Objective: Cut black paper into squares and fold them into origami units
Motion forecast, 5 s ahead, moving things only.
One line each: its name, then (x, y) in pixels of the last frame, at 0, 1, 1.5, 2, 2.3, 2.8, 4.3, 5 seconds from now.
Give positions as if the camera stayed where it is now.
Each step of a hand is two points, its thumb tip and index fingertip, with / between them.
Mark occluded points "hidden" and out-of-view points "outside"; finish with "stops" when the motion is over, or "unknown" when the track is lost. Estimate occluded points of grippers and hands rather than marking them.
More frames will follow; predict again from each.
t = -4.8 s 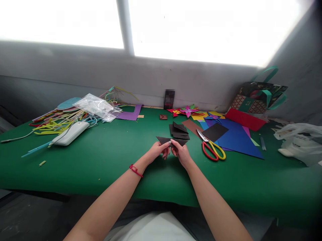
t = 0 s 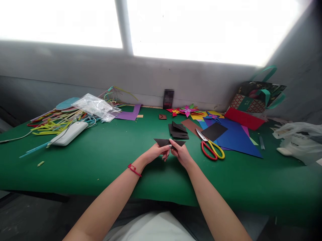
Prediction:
folded black paper origami piece: (169, 143) (169, 138) (171, 146) (169, 149) (168, 147) (170, 150) (164, 142) (165, 145)
left hand: (171, 145)/(168, 155) (163, 135)/(169, 145) (162, 136)/(166, 149) (169, 142)/(171, 149) (168, 143)/(170, 148) unknown
right hand: (172, 141)/(177, 150) (176, 138)/(175, 143) (175, 141)/(178, 150) (171, 144)/(174, 151) (172, 141)/(174, 151) (173, 139)/(174, 152) (166, 146)/(165, 145) (169, 143)/(171, 151)

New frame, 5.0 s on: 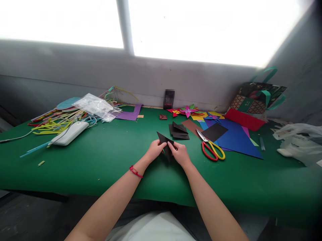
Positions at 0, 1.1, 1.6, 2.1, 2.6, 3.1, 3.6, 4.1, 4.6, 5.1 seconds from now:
left hand: (166, 143)/(167, 145) (169, 143)/(170, 143) (167, 141)/(167, 142) (165, 138)/(164, 139) (163, 136)/(162, 134) (162, 137)/(163, 138) (164, 140)/(163, 139) (162, 142)/(164, 140) (164, 143)/(165, 142) (162, 140)/(162, 138)
right hand: (170, 143)/(171, 151) (173, 141)/(171, 141) (169, 144)/(166, 141) (169, 143)/(166, 146) (174, 140)/(172, 138) (174, 141)/(173, 137) (173, 143)/(172, 140) (174, 144)/(172, 141) (177, 144)/(175, 142) (180, 141)/(178, 138)

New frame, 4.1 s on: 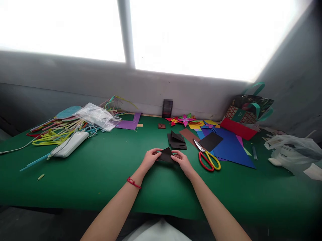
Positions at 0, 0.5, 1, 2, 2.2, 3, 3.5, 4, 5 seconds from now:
left hand: (161, 153)/(163, 151) (163, 155)/(164, 153) (161, 151)/(161, 149) (159, 163)/(164, 162) (160, 163)/(162, 166) (160, 164)/(161, 167) (160, 162)/(161, 165) stops
right hand: (173, 156)/(171, 152) (175, 156)/(173, 153) (178, 153)/(176, 149) (173, 163)/(171, 161) (174, 165)/(171, 162) (173, 166)/(172, 165) (173, 163)/(174, 165) stops

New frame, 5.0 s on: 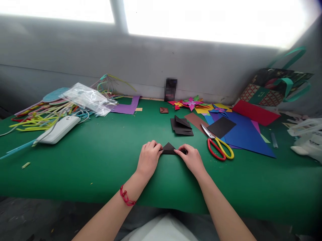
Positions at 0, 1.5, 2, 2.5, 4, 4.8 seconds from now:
left hand: (162, 151)/(162, 151) (164, 149)/(162, 153) (164, 149)/(162, 150) (163, 148)/(161, 150) (173, 169)/(169, 152) (173, 168)/(169, 151)

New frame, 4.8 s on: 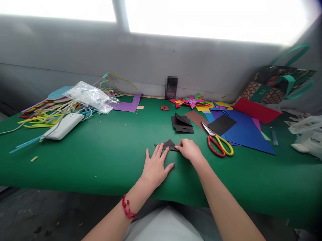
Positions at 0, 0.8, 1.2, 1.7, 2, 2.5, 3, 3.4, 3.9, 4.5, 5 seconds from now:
left hand: (173, 163)/(169, 147) (168, 162)/(170, 148) (171, 162)/(170, 148) (171, 162)/(169, 148) (171, 162)/(169, 148) (169, 160)/(167, 147) (170, 160)/(167, 147) (169, 159)/(167, 147) (175, 128)/(175, 122) (181, 136)/(181, 128) (179, 132)/(178, 127)
right hand: (177, 146)/(180, 148) (167, 161)/(172, 147) (172, 157)/(171, 148) (177, 155)/(171, 148) (178, 154)/(172, 148) (172, 156)/(169, 148) (173, 151)/(171, 149) (173, 150)/(172, 153) stops

